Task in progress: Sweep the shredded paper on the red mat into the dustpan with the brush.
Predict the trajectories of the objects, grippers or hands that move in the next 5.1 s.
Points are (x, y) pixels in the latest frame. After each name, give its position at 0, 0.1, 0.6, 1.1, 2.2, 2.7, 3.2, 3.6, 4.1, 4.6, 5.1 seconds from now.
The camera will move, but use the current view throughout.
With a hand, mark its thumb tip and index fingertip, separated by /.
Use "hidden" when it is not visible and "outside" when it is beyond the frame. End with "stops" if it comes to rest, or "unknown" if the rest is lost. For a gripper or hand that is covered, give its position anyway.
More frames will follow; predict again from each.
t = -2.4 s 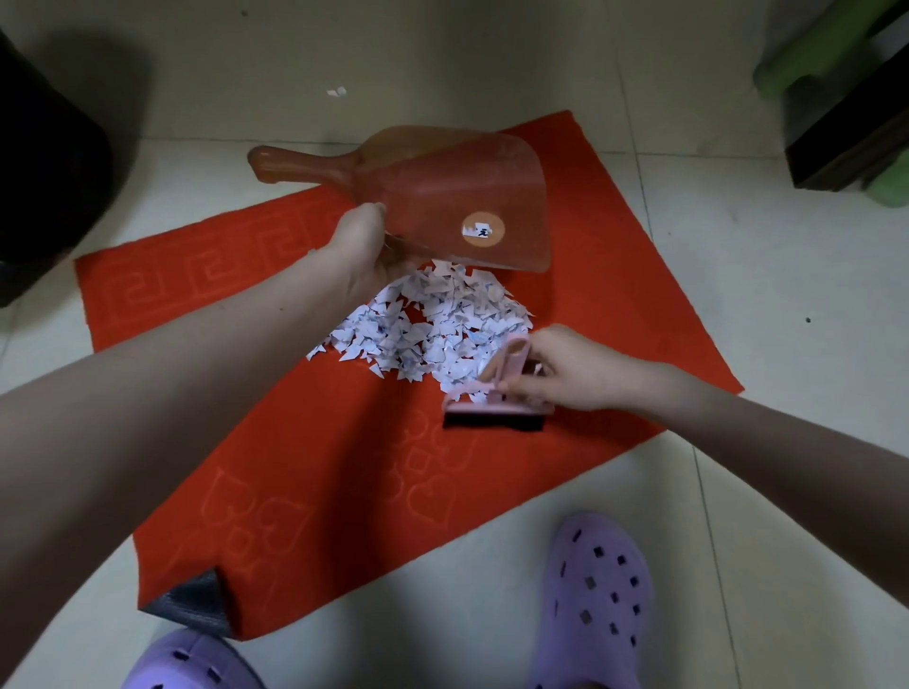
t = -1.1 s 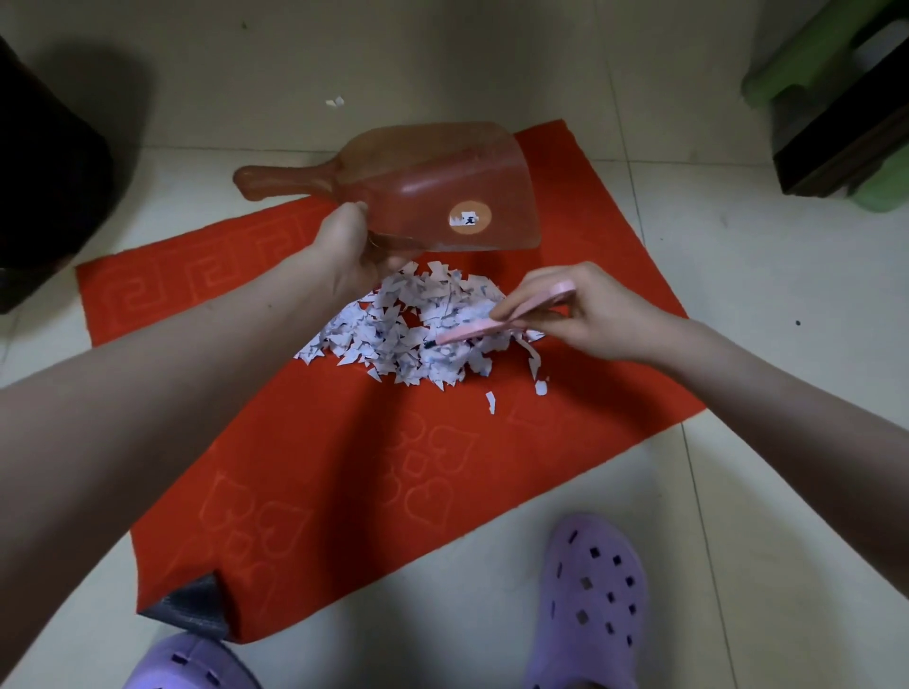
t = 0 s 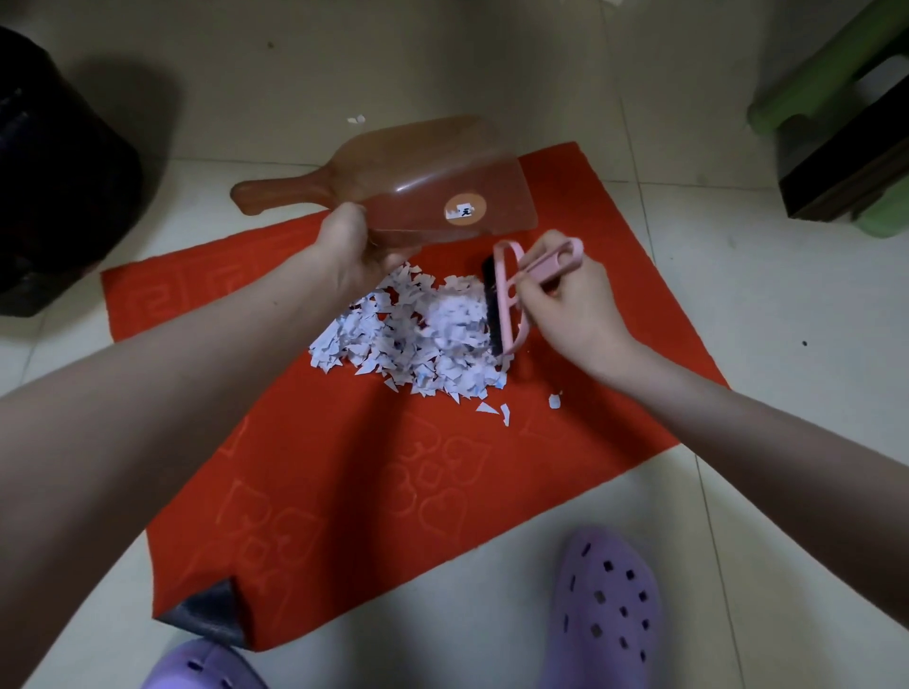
translucent orange dustpan: (419, 179) (419, 181) (427, 184) (439, 198) (443, 201) (445, 207) (447, 207) (444, 212) (436, 207) (432, 206) (420, 199)
small pink hand brush: (514, 293) (541, 297) (510, 349) (570, 346) (615, 355) (607, 303) (554, 322) (555, 307) (561, 317) (556, 338) (529, 271)
left hand: (375, 224)/(397, 214) (375, 226)/(397, 215) (381, 225)/(406, 213) (390, 235)/(414, 229) (394, 235)/(417, 230) (397, 240)/(419, 234) (399, 242)/(425, 235) (399, 247)/(424, 234) (390, 242)/(414, 234) (384, 242)/(410, 235) (374, 243)/(400, 231)
right hand: (528, 277)/(524, 274) (549, 276)/(548, 280) (522, 334)/(523, 333) (565, 337)/(569, 339) (607, 327)/(610, 325) (619, 285)/(613, 287) (573, 308)/(564, 305) (560, 296)/(555, 307) (563, 300)/(562, 312) (555, 337)/(554, 341) (533, 271)/(534, 272)

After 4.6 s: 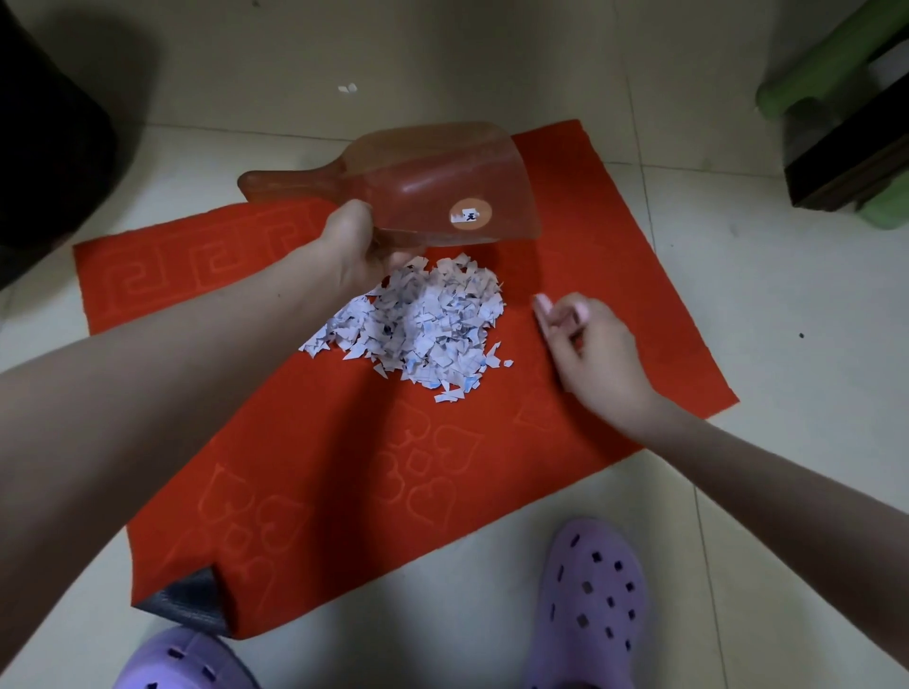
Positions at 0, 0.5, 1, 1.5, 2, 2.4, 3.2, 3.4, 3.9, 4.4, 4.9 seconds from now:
translucent orange dustpan: (428, 183) (415, 176) (403, 161) (372, 140) (332, 102) (305, 107) (277, 112) (266, 101) (224, 99) (246, 111) (263, 117)
small pink hand brush: (554, 327) (528, 256) (514, 249) (476, 217) (442, 184) (377, 233) (352, 257) (332, 233) (272, 278) (364, 261) (356, 279)
pile of shredded white paper: (419, 325) (418, 322) (411, 320) (406, 316) (408, 311) (402, 318) (400, 321) (397, 317) (398, 325) (395, 334) (404, 337)
left hand: (376, 221)/(404, 214) (365, 222)/(393, 209) (358, 206)/(385, 194) (334, 192)/(355, 191) (293, 166)/(319, 159) (266, 172)/(299, 163) (233, 177)/(267, 170) (227, 172)/(256, 164) (182, 175)/(224, 167) (208, 183)/(237, 172) (223, 187)/(238, 177)
right hand: (553, 325)/(551, 330) (532, 256)/(533, 257) (532, 228)/(518, 229) (490, 215)/(479, 210) (452, 181)/(441, 177) (388, 234)/(375, 230) (398, 244)/(356, 245) (362, 223)/(338, 225) (273, 257)/(271, 254) (380, 243)/(379, 239) (376, 267)/(371, 261)

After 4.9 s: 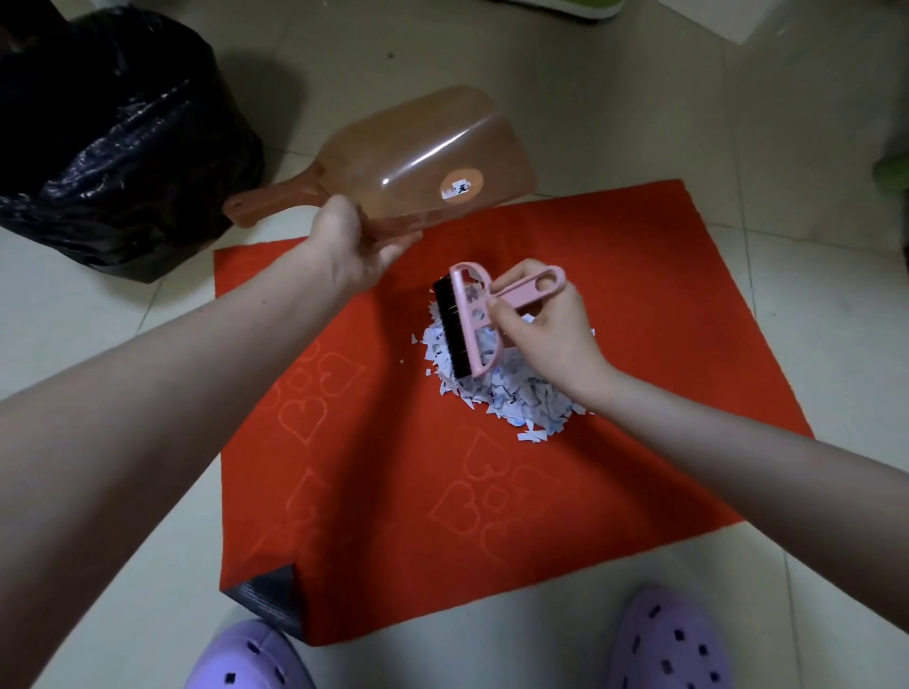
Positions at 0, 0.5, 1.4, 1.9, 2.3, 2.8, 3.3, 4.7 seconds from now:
translucent orange dustpan: (415, 162) (424, 162) (414, 160) (414, 165) (440, 171) (473, 186) (370, 255) (416, 279)
small pink hand brush: (474, 314) (452, 340) (490, 245) (498, 267) (532, 262) (602, 292) (587, 278) (554, 229)
pile of shredded white paper: (507, 374) (519, 375) (512, 355) (512, 359) stops
left hand: (365, 218)/(385, 212) (373, 216)/(395, 208) (371, 212)/(396, 209) (371, 217)/(393, 211) (391, 221)/(414, 213) (426, 225)/(445, 215) (291, 286)/(340, 287) (325, 297)/(318, 337)
right hand: (494, 305)/(492, 300) (460, 325)/(454, 321) (513, 248)/(499, 238) (524, 266)/(511, 257) (551, 265)/(534, 257) (619, 280)/(607, 273) (608, 246)/(588, 240) (559, 188)/(549, 189)

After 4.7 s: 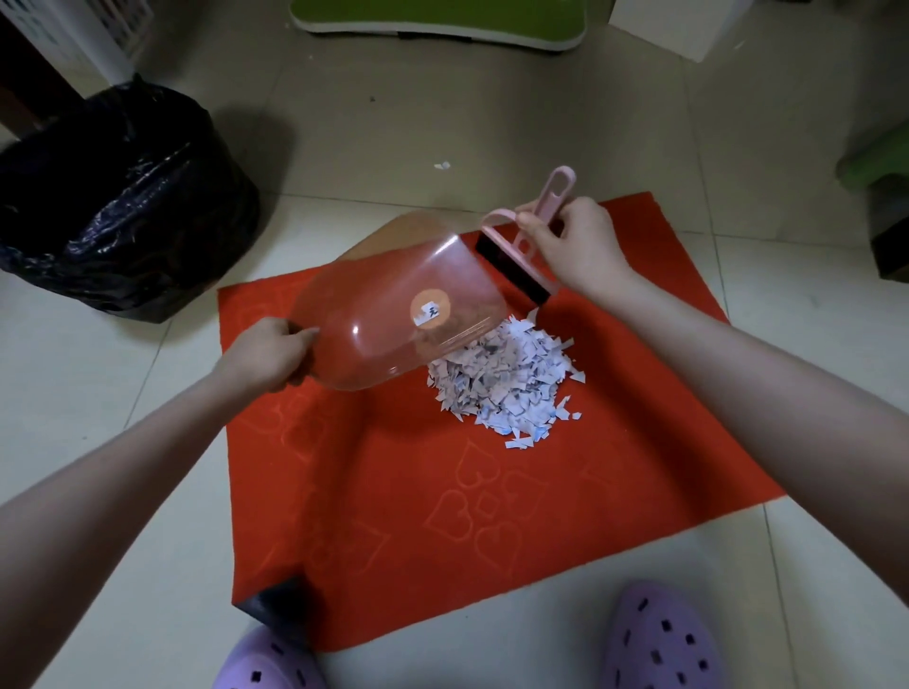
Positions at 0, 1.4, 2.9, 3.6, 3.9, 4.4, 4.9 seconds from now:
translucent orange dustpan: (398, 304) (320, 379) (348, 383) stops
small pink hand brush: (518, 250) (489, 288) (471, 302) (437, 294) (428, 321) (452, 302) (416, 338)
pile of shredded white paper: (503, 378) (503, 378) (486, 384) (435, 393) stops
left hand: (316, 326)/(311, 363) (222, 387)/(217, 408) (265, 380)/(258, 406) (266, 394)/(260, 416) (264, 392)/(263, 418) (261, 387)/(257, 411) (262, 393)/(258, 419)
right hand: (518, 215)/(511, 215) (497, 286)/(487, 271) (470, 290)/(474, 301) (442, 275)/(436, 268) (431, 320)/(425, 316) (458, 297)/(451, 288) (415, 335)/(412, 330)

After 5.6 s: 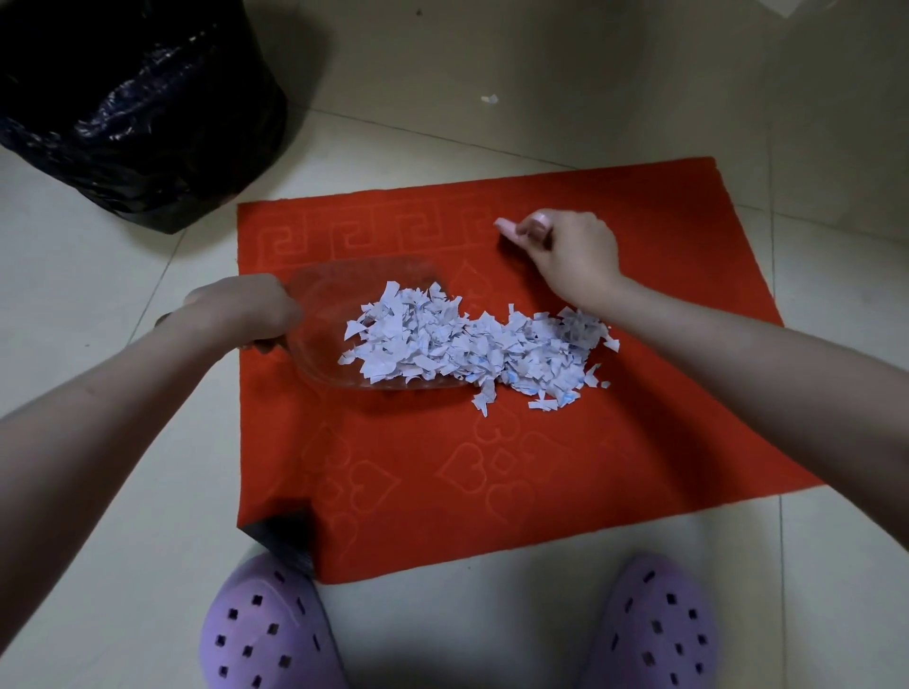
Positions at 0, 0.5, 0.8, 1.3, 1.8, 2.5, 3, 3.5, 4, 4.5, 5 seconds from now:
small pink hand brush: (521, 236) (555, 195) (526, 254) (526, 233) (599, 265) (529, 319) (430, 305) (451, 278) (472, 286) (527, 255) (541, 318)
pile of shredded white paper: (466, 345) (466, 345) (466, 345) (466, 345) (466, 345) (445, 352) (392, 348) (393, 352) (380, 344) stops
left hand: (282, 317)/(276, 340) (284, 315)/(277, 338) (284, 317)/(280, 342) (283, 314)/(276, 342) (281, 315)/(274, 340) (290, 310)/(278, 340) (282, 326)/(279, 352) (280, 336)/(276, 355) (263, 331)/(261, 349) (267, 323)/(263, 348) (274, 322)/(268, 348)
right hand: (509, 229)/(522, 244) (556, 186)/(558, 182) (525, 247)/(517, 243) (536, 231)/(526, 225) (600, 245)/(598, 250) (516, 299)/(507, 300) (417, 299)/(410, 299) (470, 273)/(461, 253) (492, 294)/(475, 288) (547, 263)/(531, 255) (559, 327)/(546, 315)

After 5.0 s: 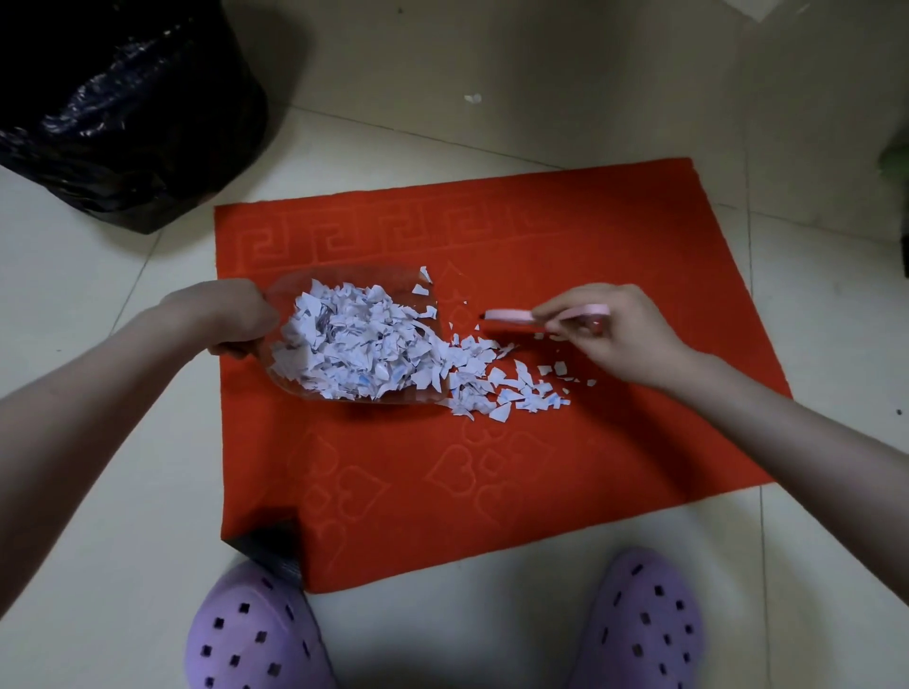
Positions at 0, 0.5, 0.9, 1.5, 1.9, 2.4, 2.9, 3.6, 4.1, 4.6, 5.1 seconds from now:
translucent orange dustpan: (352, 332) (338, 356) (356, 362) (370, 352) (363, 345) (363, 342) (364, 341) (365, 344) (375, 340) (357, 346) (346, 343)
small pink hand brush: (528, 317) (572, 346) (505, 377) (466, 336) (568, 302) (529, 292) (524, 324) (510, 343) (520, 341) (510, 364) (502, 417)
pile of shredded white paper: (372, 345) (358, 362) (378, 366) (376, 357) (373, 350) (373, 347) (374, 347) (374, 349) (384, 348) (363, 349) (354, 348)
left hand: (258, 324)/(252, 350) (246, 325)/(234, 354) (275, 320)/(262, 349) (283, 330)/(277, 357) (261, 329)/(261, 354) (262, 331)/(261, 354) (264, 331)/(263, 357) (263, 335)/(263, 359) (276, 334)/(278, 362) (256, 333)/(254, 358) (242, 334)/(239, 356)
right hand: (547, 325)/(534, 313) (570, 349)/(569, 336) (494, 369)/(510, 312) (469, 333)/(471, 270) (575, 285)/(565, 287) (541, 278)/(523, 261) (540, 312)/(526, 295) (524, 326)/(507, 319) (528, 318)/(511, 313) (523, 350)/(512, 353) (499, 409)/(494, 402)

